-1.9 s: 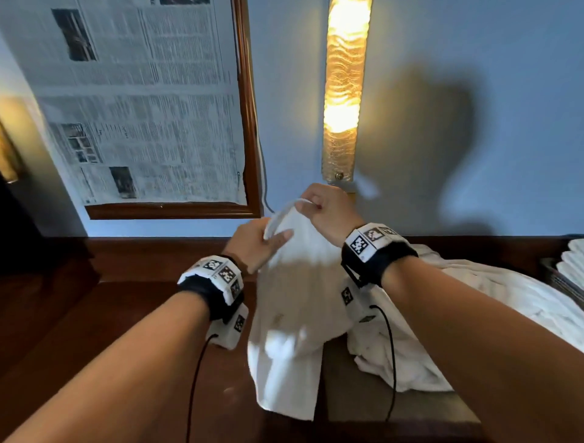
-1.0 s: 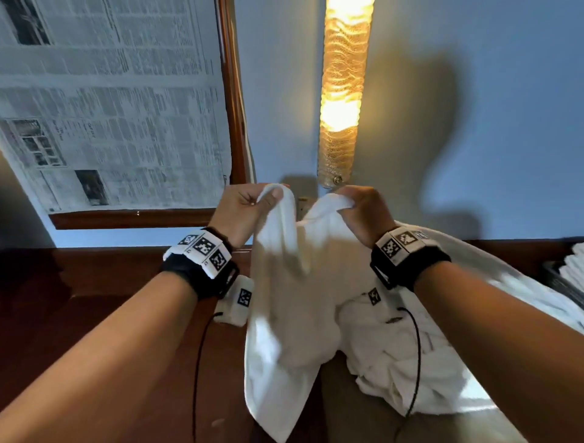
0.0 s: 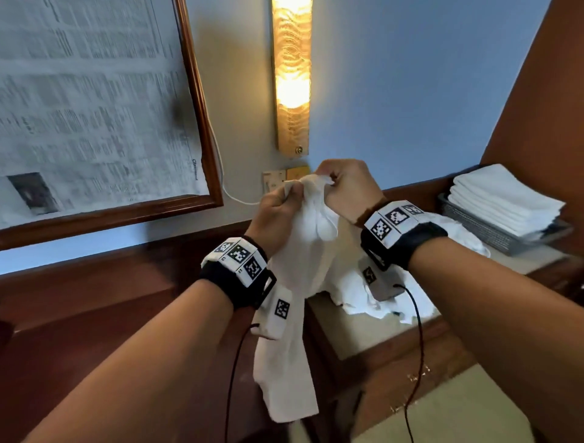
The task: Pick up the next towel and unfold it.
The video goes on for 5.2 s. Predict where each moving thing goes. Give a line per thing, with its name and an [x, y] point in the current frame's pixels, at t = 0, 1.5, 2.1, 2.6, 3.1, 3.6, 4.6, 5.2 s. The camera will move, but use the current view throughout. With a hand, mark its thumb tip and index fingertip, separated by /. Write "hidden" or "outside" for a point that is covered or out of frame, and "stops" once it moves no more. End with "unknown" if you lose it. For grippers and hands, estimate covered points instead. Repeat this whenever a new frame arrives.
white hotel towel with gold lettering: [299, 279] [331, 295] outside outside outside outside outside outside
left hand: [298, 185]/[310, 193] [333, 189]/[343, 214] [392, 246]/[406, 281] [372, 340]/[379, 377] [211, 336]/[217, 361] [114, 402]/[115, 405] outside outside/[32, 376]
right hand: [318, 186]/[316, 193] [408, 284]/[416, 296] [462, 374]/[476, 368] [419, 358]/[395, 353] [346, 414]/[357, 426] [328, 315]/[314, 315] outside outside

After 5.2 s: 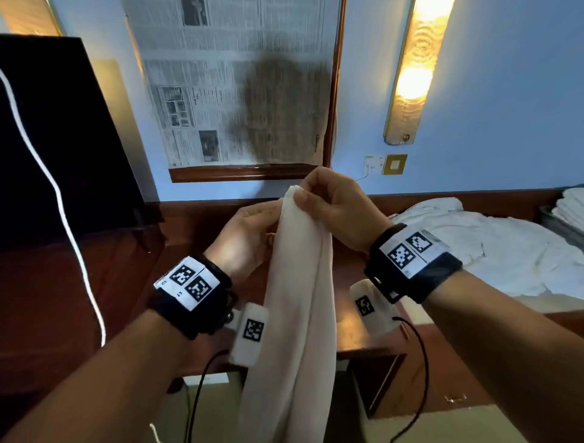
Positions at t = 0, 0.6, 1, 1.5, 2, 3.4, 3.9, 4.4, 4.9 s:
white hotel towel with gold lettering: [297, 329] [285, 313] [252, 308] [277, 330] [276, 334] [337, 325] [374, 334] [328, 325] [323, 308]
left hand: [286, 202]/[306, 211] [262, 208]/[247, 229] [179, 178]/[183, 202] [275, 225]/[267, 240] [267, 224]/[261, 243] [320, 265]/[317, 265] [339, 261]/[329, 274] [325, 275]/[319, 275] [274, 320]/[258, 324]
right hand: [295, 192]/[302, 199] [302, 275]/[303, 286] [365, 308]/[364, 318] [289, 273]/[287, 272] [292, 308]/[294, 319] [347, 186]/[339, 191] [370, 227]/[370, 234] [352, 227]/[347, 227] [356, 200]/[351, 202]

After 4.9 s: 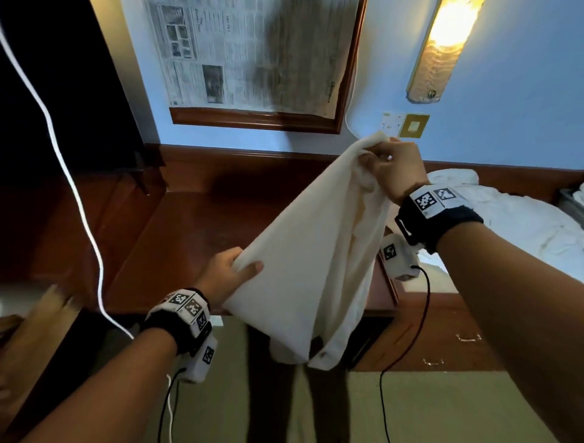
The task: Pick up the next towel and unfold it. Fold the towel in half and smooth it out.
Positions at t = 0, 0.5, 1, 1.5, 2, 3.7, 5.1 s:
white hotel towel with gold lettering: [315, 260] [328, 273] [317, 284] [322, 298] [293, 304] [280, 235] [275, 247]
left hand: [263, 266]/[248, 270] [235, 257]/[227, 263] [210, 242]/[215, 241] [226, 265]/[238, 271] [191, 245]/[190, 247] [207, 175]/[191, 171] [245, 242]/[236, 226]
right hand: [365, 151]/[358, 154] [389, 184]/[387, 190] [397, 209]/[398, 206] [409, 229]/[411, 224] [396, 255]/[394, 254] [358, 186]/[364, 183] [318, 241]/[326, 231]

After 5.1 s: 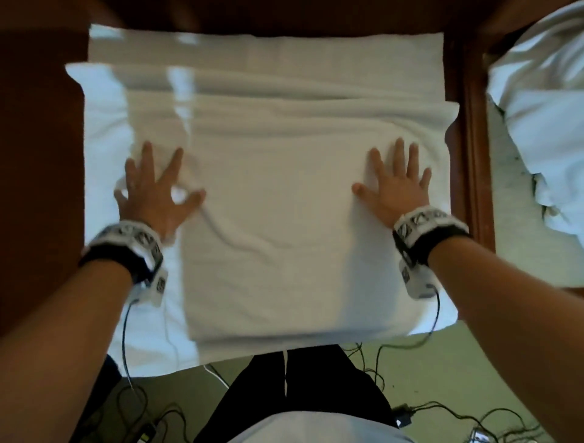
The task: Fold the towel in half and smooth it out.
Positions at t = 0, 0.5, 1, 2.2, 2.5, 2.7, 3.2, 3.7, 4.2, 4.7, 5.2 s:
white hotel towel with gold lettering: [269, 201] [272, 190] [265, 177] [256, 206] [253, 197] [255, 203] [253, 202] [250, 207] [261, 211] [266, 221] [264, 243]
left hand: [206, 195]/[181, 152] [206, 192]/[179, 144] [210, 228]/[182, 189] [238, 292]/[216, 254] [238, 292]/[217, 254] [233, 294]/[211, 253] [206, 304]/[182, 265] [208, 302]/[183, 264] [225, 333]/[194, 272] [154, 349]/[172, 311] [95, 325]/[114, 340]
right hand: [357, 186]/[375, 152] [357, 187]/[376, 152] [357, 223]/[377, 186] [332, 265]/[335, 266] [438, 322]/[451, 311] [391, 314]/[404, 288] [297, 256]/[309, 234] [443, 325]/[440, 324] [393, 337]/[400, 288] [407, 325]/[399, 317] [434, 297]/[423, 292]

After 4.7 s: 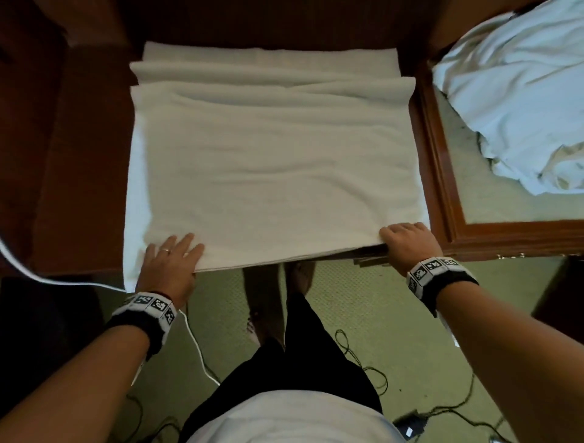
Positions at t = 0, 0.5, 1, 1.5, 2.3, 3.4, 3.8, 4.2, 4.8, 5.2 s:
white hotel towel with gold lettering: [276, 160] [277, 163] [278, 132] [277, 143] [271, 147] [278, 162] [280, 159] [284, 161] [289, 150] [298, 195]
left hand: [179, 278]/[195, 246] [140, 233]/[154, 246] [149, 133]/[153, 141] [212, 201]/[198, 174] [251, 208]/[238, 178] [216, 189]/[201, 168] [221, 106]/[211, 107] [217, 94]/[213, 71] [211, 75]/[201, 70] [173, 197]/[176, 187]
right hand: [394, 244]/[386, 241] [410, 209]/[402, 211] [397, 126]/[391, 128] [343, 189]/[350, 163] [384, 164]/[395, 149] [335, 197]/[340, 178] [351, 115]/[353, 110] [355, 89]/[354, 68] [377, 65]/[381, 68] [401, 166]/[402, 165]

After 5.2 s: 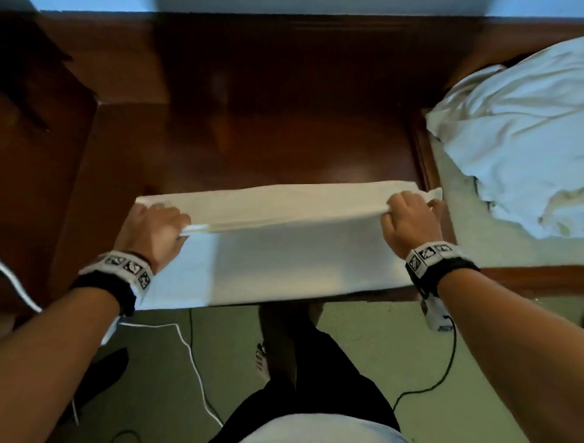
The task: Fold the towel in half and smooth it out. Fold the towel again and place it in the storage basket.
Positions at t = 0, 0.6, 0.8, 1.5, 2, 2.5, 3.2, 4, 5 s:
white hotel towel with gold lettering: [287, 242] [275, 225] [276, 222] [276, 227] [269, 233] [269, 233] [279, 223] [315, 187] [325, 205]
left hand: [171, 243]/[174, 234] [211, 270]/[225, 240] [210, 279]/[225, 248] [184, 292]/[199, 255] [203, 272]/[189, 242] [245, 263]/[232, 232] [248, 236]/[234, 218] [230, 211]/[230, 194] [270, 249]/[276, 244]
right hand: [389, 215]/[390, 214] [387, 258]/[375, 237] [402, 265]/[381, 237] [361, 267]/[349, 249] [310, 270]/[313, 241] [353, 255]/[366, 230] [407, 202]/[412, 199] [298, 231]/[302, 206] [345, 280]/[348, 268]

